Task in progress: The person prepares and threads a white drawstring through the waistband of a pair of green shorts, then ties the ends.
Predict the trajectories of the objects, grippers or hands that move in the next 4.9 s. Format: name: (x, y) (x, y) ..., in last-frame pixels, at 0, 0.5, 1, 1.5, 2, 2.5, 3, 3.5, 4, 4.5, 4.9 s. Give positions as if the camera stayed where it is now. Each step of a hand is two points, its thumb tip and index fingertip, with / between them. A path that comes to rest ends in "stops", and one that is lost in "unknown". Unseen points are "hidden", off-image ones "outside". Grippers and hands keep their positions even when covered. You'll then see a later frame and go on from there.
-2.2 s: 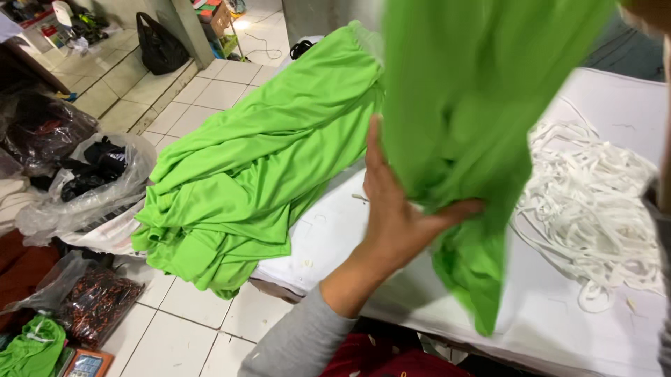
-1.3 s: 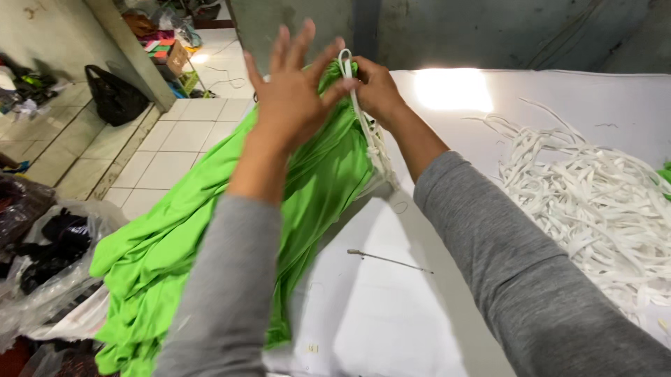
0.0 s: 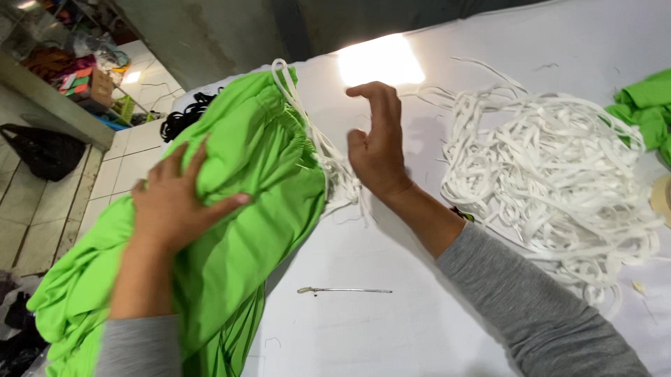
green shorts with white drawstring: (199, 199) (158, 256) (228, 178) stops
metal threading needle: (345, 290) (345, 290) (342, 291) (394, 285) (431, 283) (474, 280) (524, 277) (478, 228) (510, 223) (545, 366) (568, 302)
white drawstring: hidden hidden hidden hidden hidden hidden hidden (428, 98) (503, 210) (481, 359) (453, 344)
left hand: (242, 198)/(209, 138) (265, 208)/(227, 148) (268, 206)/(243, 156) (451, 232)/(459, 222) (489, 284)/(482, 246) (509, 293)/(500, 256) (412, 136)/(408, 120) (411, 106)/(407, 109) (494, 221)/(495, 215) outside outside
right hand: (357, 142)/(343, 106) (270, 155)/(264, 131) (371, 308)/(371, 289) (420, 285)/(423, 290) (484, 288)/(480, 287) (496, 290)/(494, 289) (526, 220)/(520, 203) (481, 240)/(469, 220) (512, 238)/(507, 213) outside/(524, 329) (578, 329)/(551, 299)

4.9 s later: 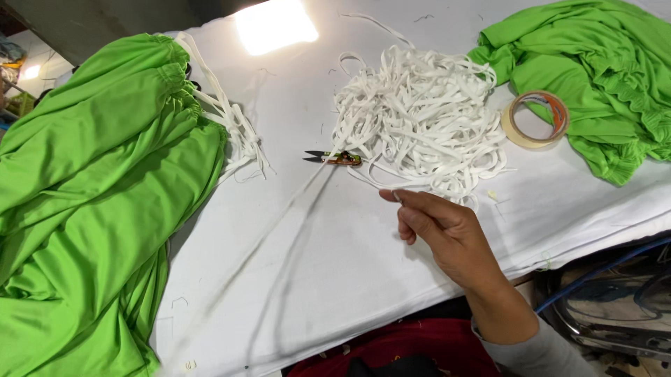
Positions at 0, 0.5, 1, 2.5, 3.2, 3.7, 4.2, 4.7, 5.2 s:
metal threading needle: (397, 197) (377, 229) (377, 240) (402, 312) (261, 280) (336, 191) (362, 186) (370, 192) (375, 194)
white drawstring: (267, 232) (272, 260) (280, 254) (309, 232) (293, 224) (277, 263) (275, 248) (287, 235) (280, 243)
masking tape roll: (535, 119) (535, 119) (535, 119) (535, 119) (536, 119) (362, 248) (374, 252) (380, 258) (392, 242)
left hand: (253, 319)/(239, 317) (351, 263)/(343, 242) (368, 259)/(369, 251) (396, 283)/(405, 295) (238, 270)/(248, 261) (335, 201)/(338, 198) (357, 198)/(361, 197) (366, 203)/(370, 205) (369, 205)/(376, 204)
right hand: (406, 217)/(387, 198) (361, 266)/(373, 263) (374, 265)/(370, 257) (406, 264)/(399, 268) (534, 155)/(540, 141) (381, 284)/(372, 269) (384, 289)/(371, 281) (391, 257)/(388, 254) (434, 263)/(431, 261)

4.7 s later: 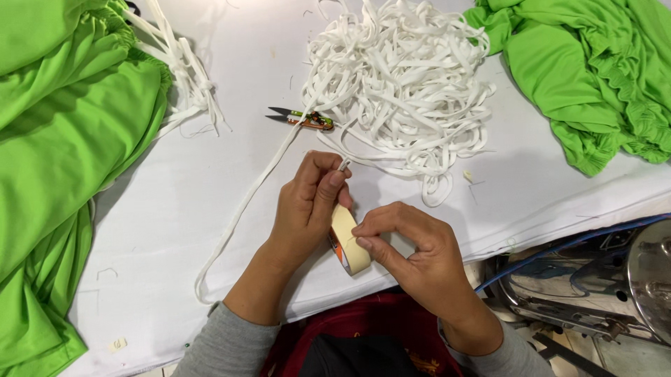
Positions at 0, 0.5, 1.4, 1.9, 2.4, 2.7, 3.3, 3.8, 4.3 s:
metal threading needle: (344, 165) (349, 168) (349, 173) (351, 216) (345, 236) (328, 241) (301, 237) (285, 248) (260, 229)
white drawstring: (239, 209) (230, 218) (242, 213) (252, 209) (245, 216) (242, 220) (263, 183) (253, 192) (266, 171)
masking tape roll: (348, 240) (359, 226) (375, 222) (393, 248) (389, 251) (380, 247) (348, 263) (319, 277) (318, 253)
left hand: (338, 178)/(343, 180) (342, 181)/(349, 180) (346, 185)/(350, 185) (360, 225)/(355, 216) (362, 244)/(363, 233) (356, 240)/(346, 244) (336, 241)/(306, 263) (323, 256)/(307, 235) (311, 230)/(301, 238)
right hand: (361, 243)/(358, 240) (411, 258)/(407, 254) (404, 231)/(396, 228) (378, 230)/(399, 186) (378, 228)/(379, 223) (371, 229)/(370, 225) (348, 248)/(335, 231) (333, 244)/(336, 238) (338, 255)/(345, 210)

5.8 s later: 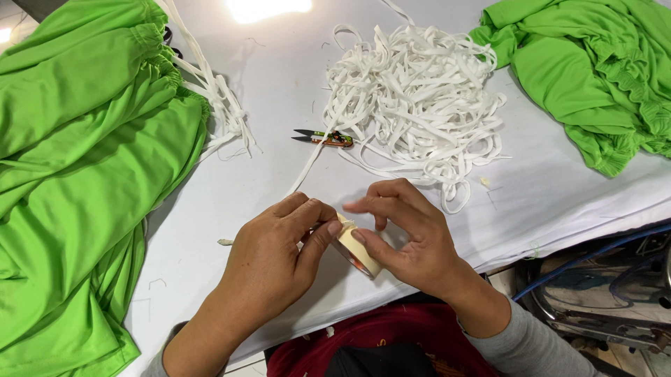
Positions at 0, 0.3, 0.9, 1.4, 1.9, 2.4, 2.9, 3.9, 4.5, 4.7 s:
metal threading needle: (309, 230) (309, 229) (285, 245) (270, 242) (277, 244) (279, 242) (280, 245) (283, 245) (313, 225) (362, 236)
white drawstring: (301, 178) (294, 185) (289, 194) (276, 192) (291, 188) (294, 183) (293, 187) (290, 185) (316, 180) (326, 195)
masking tape roll: (356, 249) (356, 237) (338, 241) (324, 237) (330, 239) (331, 237) (333, 237) (329, 238) (508, 167) (566, 130)
thread snips: (324, 138) (324, 138) (318, 138) (382, 172) (383, 234) (395, 219) (384, 218) (383, 247) (490, 219) (523, 154)
left hand: (334, 227)/(333, 233) (344, 239)/(336, 228) (335, 244)/(333, 232) (315, 240)/(317, 226) (321, 241)/(322, 225) (319, 239)/(320, 224) (320, 242)/(323, 226) (316, 236)/(319, 226) (310, 231)/(324, 249) (359, 240)/(371, 254)
right hand: (356, 234)/(350, 212) (358, 235)/(352, 225) (331, 148)/(329, 145) (402, 181)/(400, 175) (410, 216)/(379, 228) (402, 232)/(366, 202) (368, 238)/(372, 225) (341, 274)/(342, 254) (479, 219)/(484, 217) (527, 170)/(539, 153)

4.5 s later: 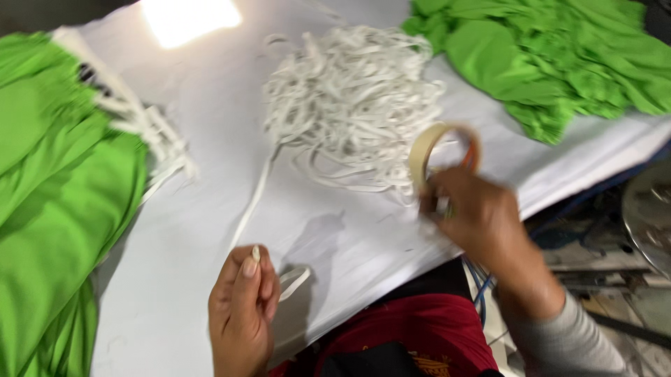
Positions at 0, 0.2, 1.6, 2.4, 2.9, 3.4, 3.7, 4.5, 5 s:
metal threading needle: (255, 257) (308, 257) outside (644, 108) outside outside (339, 1) (313, 164) (379, 163)
white drawstring: (250, 209) (261, 224) (501, 252) (608, 147) (526, 162) (479, 54) hidden hidden hidden
masking tape roll: (445, 155) (495, 107) (487, 113) stops
thread snips: (438, 209) (461, 138) (414, 213) (414, 213) (414, 213) (414, 213) (414, 213) (414, 213) hidden
green shorts: (535, 52) (535, 52) (535, 52) (515, 27) (429, 17) (281, 128) (284, 166) (322, 190) (328, 196)
left hand: (252, 264)/(272, 279) (304, 263)/(322, 273) (401, 262)/(397, 266) (562, 84)/(573, 38) outside outside (55, 138)/(109, 143) (193, 287)/(236, 238) (247, 241)/(270, 215)
right hand: (428, 212)/(430, 209) (468, 152)/(475, 134) outside (626, 96)/(642, 55) outside outside (317, 34)/(351, 45) (308, 223)/(299, 194) (396, 199)/(406, 180)

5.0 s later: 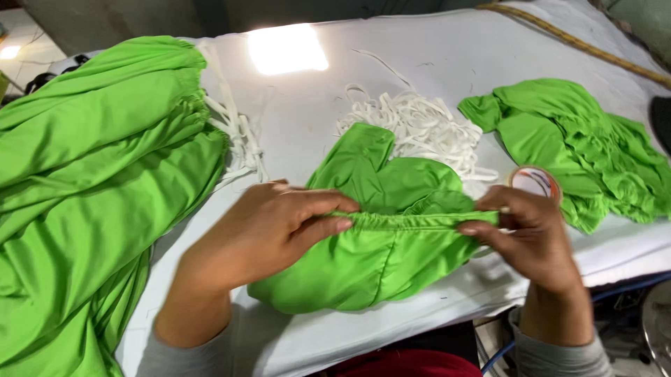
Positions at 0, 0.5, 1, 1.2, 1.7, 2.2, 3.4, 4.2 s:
metal threading needle: (457, 201) (495, 212) (442, 243) (435, 236) (431, 239) (451, 246) (462, 255) (469, 258)
white drawstring: hidden (480, 239) (504, 214) (503, 221) (508, 222) (513, 223) (506, 224) (512, 225)
green shorts: (372, 225) (408, 224) (414, 214) (417, 213) (422, 212) (423, 212) (427, 218) (438, 217)
left hand: (350, 233)/(361, 220) (402, 225)/(393, 213) (402, 223)/(396, 221) (404, 226)/(398, 221) (411, 234)/(404, 226) (413, 238)/(410, 228) (413, 233)/(419, 232) (415, 236)/(418, 237)
right hand: (458, 237)/(472, 223) (482, 225)/(469, 191) (436, 249)/(430, 208) (435, 245)/(426, 230) (444, 255)/(434, 237) (443, 256)/(431, 212) (445, 256)/(453, 249) (452, 256)/(446, 248)

